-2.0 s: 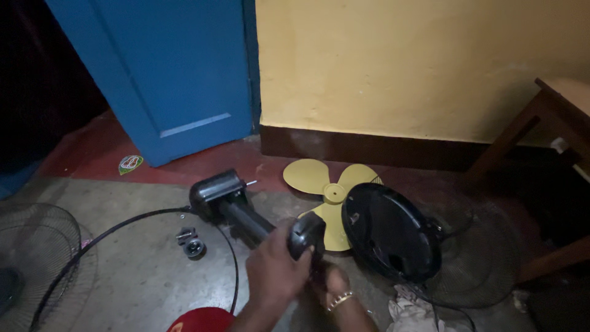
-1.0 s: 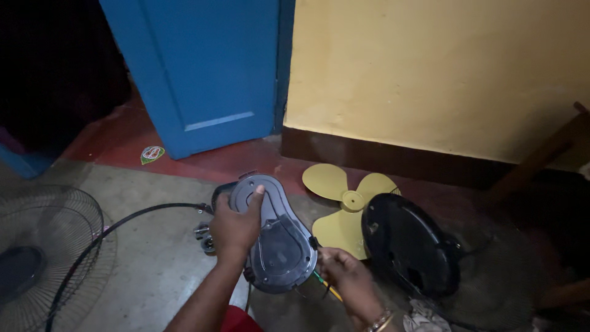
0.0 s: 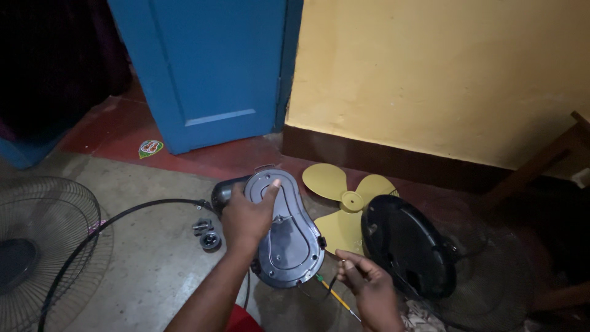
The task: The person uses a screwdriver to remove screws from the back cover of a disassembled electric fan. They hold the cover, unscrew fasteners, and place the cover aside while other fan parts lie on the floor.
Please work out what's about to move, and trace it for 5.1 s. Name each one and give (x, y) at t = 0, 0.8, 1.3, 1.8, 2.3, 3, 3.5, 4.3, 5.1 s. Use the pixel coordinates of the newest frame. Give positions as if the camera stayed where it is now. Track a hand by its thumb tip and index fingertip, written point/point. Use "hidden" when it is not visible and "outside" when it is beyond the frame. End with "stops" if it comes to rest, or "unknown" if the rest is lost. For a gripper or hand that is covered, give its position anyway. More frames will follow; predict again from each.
black fan body with grey cover: (283, 231) (282, 228) (282, 225) (282, 225) (280, 223) (280, 223) (280, 221) (283, 220) (285, 204)
small metal screw: (343, 261) (327, 254) (314, 248) (321, 248) (316, 251) hidden hidden hidden hidden
left hand: (279, 184)/(247, 186) (280, 181)/(246, 182) (276, 179)/(243, 181) (277, 180)/(243, 182) (277, 179)/(243, 183) (277, 179)/(242, 182) (276, 177)/(243, 182) (275, 175)/(240, 177) (276, 163)/(243, 175)
right hand: (346, 263)/(339, 255) (336, 262)/(338, 253) (315, 253)/(316, 244) (324, 252)/(323, 247) (320, 255)/(319, 245) (316, 252)/(314, 250) (318, 254)/(314, 243) (332, 299)/(339, 292) (315, 249)/(324, 223)

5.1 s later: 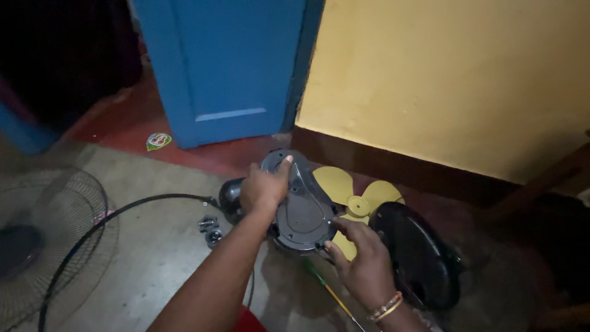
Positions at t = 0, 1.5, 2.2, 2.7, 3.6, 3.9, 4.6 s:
green-handled screwdriver with yellow shaft: (332, 292) (332, 292) (332, 292) (329, 289) (385, 263) (399, 219) (390, 214)
left hand: (289, 162)/(254, 173) (297, 161)/(263, 169) (297, 160)/(263, 169) (295, 161)/(262, 170) (296, 162)/(264, 171) stops
right hand: (326, 248)/(336, 223) (333, 254)/(344, 225) (337, 254)/(335, 223) (333, 300)/(340, 286) (379, 269)/(389, 261) (393, 216)/(399, 202) (382, 211)/(391, 200)

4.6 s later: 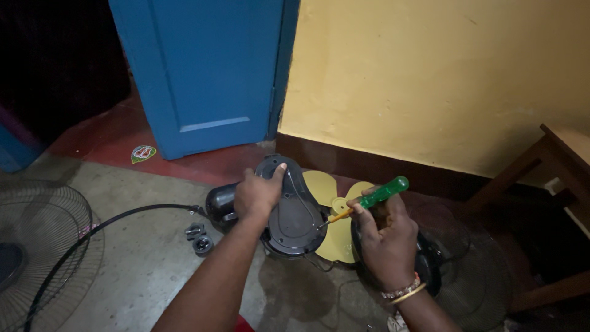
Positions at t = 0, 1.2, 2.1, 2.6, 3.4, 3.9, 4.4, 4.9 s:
green-handled screwdriver with yellow shaft: (361, 204) (339, 202) (340, 197) (343, 194) (338, 198) (346, 196) (357, 202) (346, 203)
right hand: (358, 204)/(366, 194) (334, 210)/(330, 202) (332, 206)/(328, 202) (328, 204)/(330, 203) (324, 212)/(329, 209) (330, 212)/(333, 212) (334, 216)/(339, 212) (330, 217)/(330, 213)

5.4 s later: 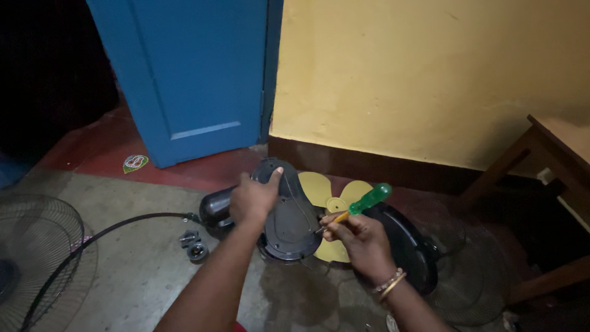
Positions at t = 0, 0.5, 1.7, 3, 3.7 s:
green-handled screwdriver with yellow shaft: (352, 210) (351, 210) (352, 212) (349, 202) (399, 234)
right hand: (330, 224)/(324, 220) (327, 224)/(320, 218) (329, 227)/(324, 224) (329, 220)/(328, 215) (363, 246)/(359, 204)

